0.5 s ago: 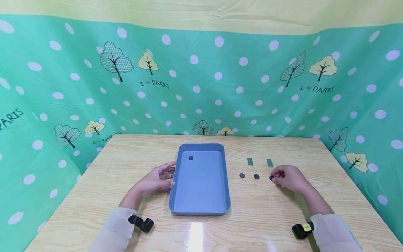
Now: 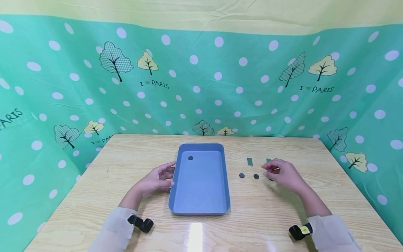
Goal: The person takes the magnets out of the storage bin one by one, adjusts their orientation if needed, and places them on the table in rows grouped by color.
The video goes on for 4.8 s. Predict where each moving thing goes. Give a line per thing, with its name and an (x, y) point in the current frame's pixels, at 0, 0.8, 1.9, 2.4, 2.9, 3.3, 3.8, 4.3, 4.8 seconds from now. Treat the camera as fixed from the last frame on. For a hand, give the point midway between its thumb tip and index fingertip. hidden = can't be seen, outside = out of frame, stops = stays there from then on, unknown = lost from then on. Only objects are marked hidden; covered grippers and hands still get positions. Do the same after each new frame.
right hand: (264, 172) (232, 169) (207, 161) (200, 159) (195, 157) (192, 157) (190, 158) stops

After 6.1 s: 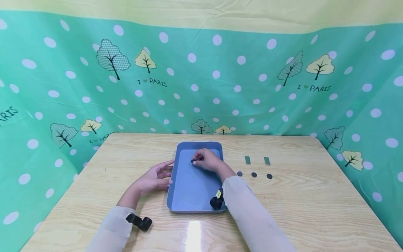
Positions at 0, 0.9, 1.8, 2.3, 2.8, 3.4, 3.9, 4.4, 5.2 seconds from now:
round black magnet: (193, 161) (195, 159) (204, 162) (210, 163) (216, 164) (224, 166) (233, 167) (246, 168) (268, 167)
right hand: (191, 163) (193, 161) (202, 164) (209, 165) (215, 166) (223, 168) (232, 169) (245, 170) (268, 170)

